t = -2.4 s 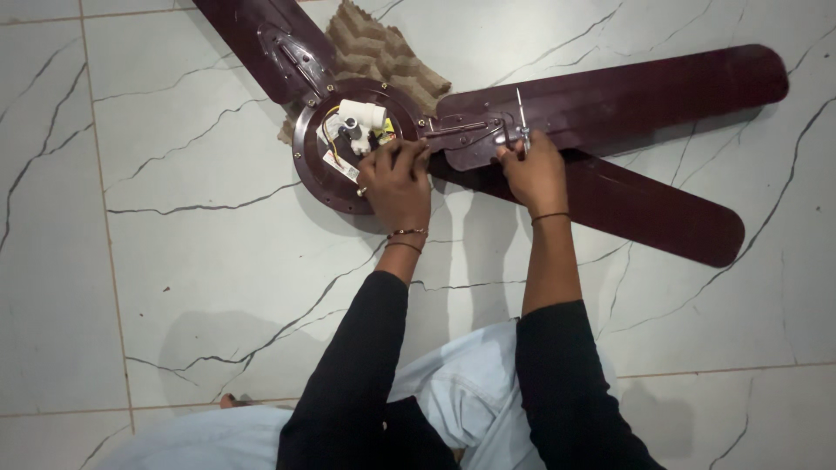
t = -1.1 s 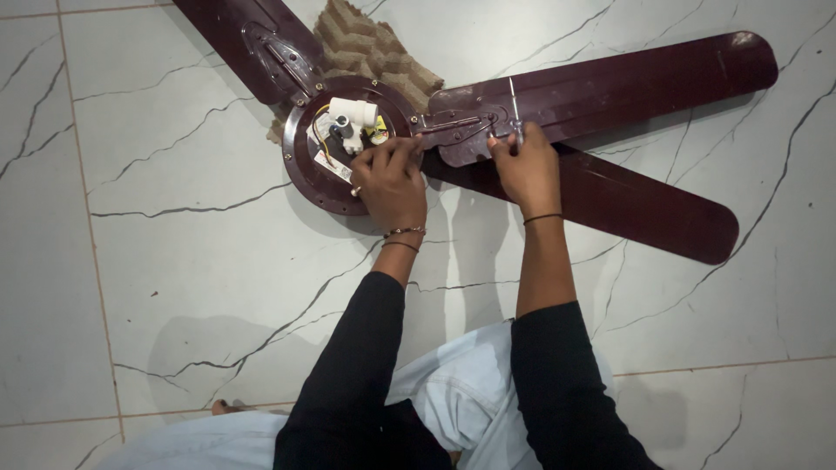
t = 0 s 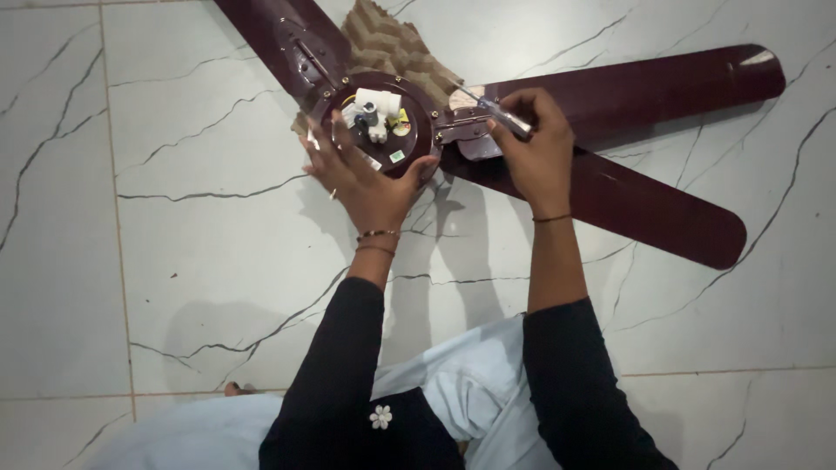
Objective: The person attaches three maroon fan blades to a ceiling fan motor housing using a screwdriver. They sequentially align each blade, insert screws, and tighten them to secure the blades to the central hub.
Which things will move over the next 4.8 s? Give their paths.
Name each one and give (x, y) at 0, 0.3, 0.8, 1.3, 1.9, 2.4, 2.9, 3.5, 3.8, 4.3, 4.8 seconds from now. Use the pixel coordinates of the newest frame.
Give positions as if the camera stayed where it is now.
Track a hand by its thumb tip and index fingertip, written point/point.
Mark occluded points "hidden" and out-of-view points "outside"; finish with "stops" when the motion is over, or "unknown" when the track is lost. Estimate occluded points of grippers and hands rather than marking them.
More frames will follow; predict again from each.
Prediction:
screwdriver with clear handle and red cap: (498, 112) (487, 113) (484, 116) (471, 116) (469, 117) (454, 120) (441, 122) (450, 120) (443, 122) (451, 118) (454, 119)
left hand: (436, 160)/(333, 117) (437, 145)/(332, 107) (421, 135)/(331, 109) stops
right hand: (491, 125)/(507, 106) (480, 126)/(492, 104) (483, 119)/(503, 91) (484, 118)/(481, 89) (485, 121)/(473, 91) (451, 126)/(453, 106) (461, 130)/(440, 109) (454, 121)/(459, 110) (461, 133)/(452, 131) (453, 117)/(463, 106) (437, 118)/(468, 106)

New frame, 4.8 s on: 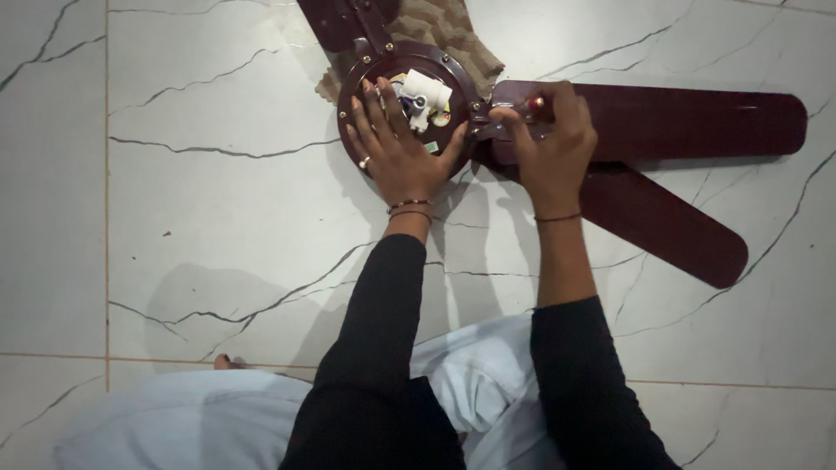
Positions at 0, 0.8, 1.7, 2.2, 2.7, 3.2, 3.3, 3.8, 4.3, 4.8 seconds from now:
screwdriver with clear handle and red cap: (513, 108) (489, 117) (489, 114) (489, 112) (502, 117) (491, 113) (491, 111) (498, 113) (493, 118) (571, 134)
right hand: (495, 105)/(532, 97) (496, 148)/(519, 153) (491, 147)/(499, 134) (518, 145)/(502, 116) (538, 143)/(519, 116) (509, 137)/(516, 120) (510, 135)/(520, 121) (521, 130)/(531, 119) (494, 147)/(520, 151) (561, 126)/(567, 133)

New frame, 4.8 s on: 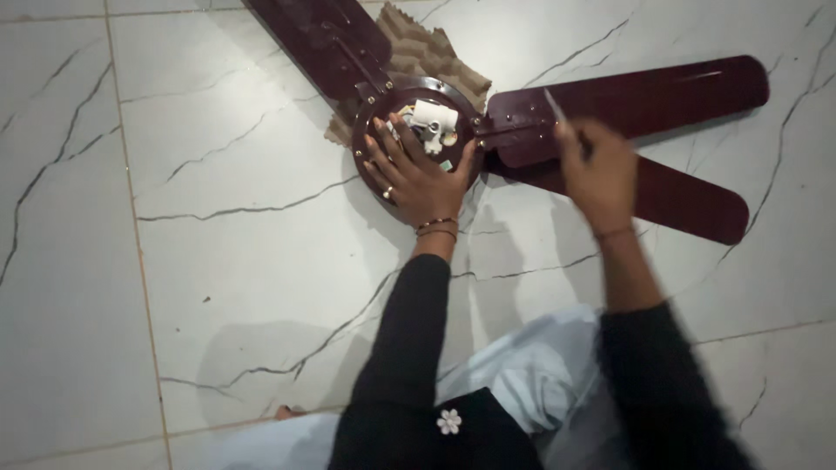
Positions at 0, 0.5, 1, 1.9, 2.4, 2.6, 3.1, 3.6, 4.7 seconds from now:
screwdriver with clear handle and red cap: (568, 127) (614, 120) (572, 132) (555, 134) (553, 170) (576, 155) (576, 160) (512, 145) hidden
maroon fan blade: (627, 104) (687, 109) (673, 103) (660, 106) (642, 101) (665, 93) (648, 105) (616, 105) (616, 105)
round maroon fan motor housing: (417, 141) (444, 142) (444, 142) (444, 142) (444, 142) (432, 140) (425, 142) (407, 138) (407, 134)
left hand: (475, 140)/(393, 114) (494, 147)/(503, 127) (477, 149)/(479, 130) (476, 136)/(466, 125) (461, 146)/(365, 111) (453, 140)/(388, 109) (464, 126)/(386, 113) (448, 127)/(380, 96) (441, 132)/(383, 96)
right hand: (558, 122)/(563, 127) (612, 125)/(591, 133) (550, 141)/(573, 136) (532, 146)/(559, 143) (557, 135)/(557, 139) (548, 138)/(559, 141) (551, 141)/(555, 144) (510, 151)/(515, 135) (489, 151)/(496, 147)

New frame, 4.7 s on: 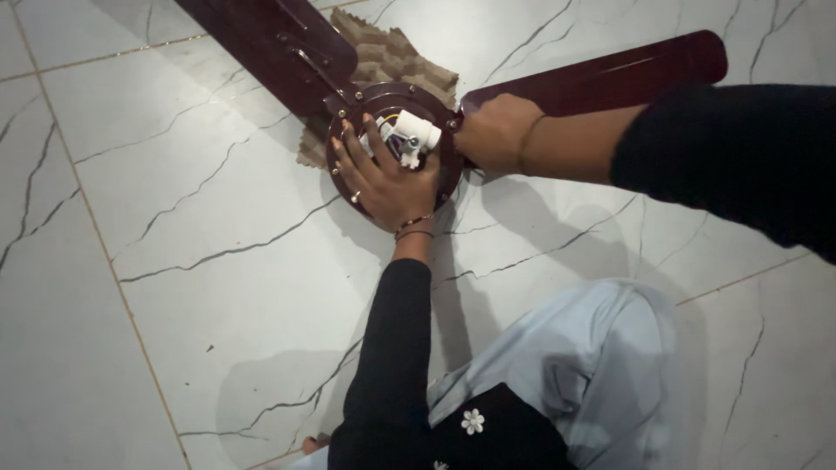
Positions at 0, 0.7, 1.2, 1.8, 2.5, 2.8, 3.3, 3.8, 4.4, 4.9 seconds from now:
screwdriver with clear handle and red cap: hidden hidden hidden hidden (486, 125) (547, 161) (572, 151) (534, 156) (530, 158) (533, 165)
maroon fan blade: (594, 85) (594, 85) (594, 85) (594, 85) (594, 85) (594, 85) (622, 87) (636, 79) (642, 86) (641, 89)
right hand: (483, 153)/(490, 147) (495, 160)/(503, 146) (493, 151)/(502, 150) (488, 152)/(498, 142) (485, 137)/(504, 122) (526, 163)/(538, 170) (551, 137)/(547, 151) (508, 143)/(510, 149) (507, 148)/(511, 158) (507, 152)/(508, 164)

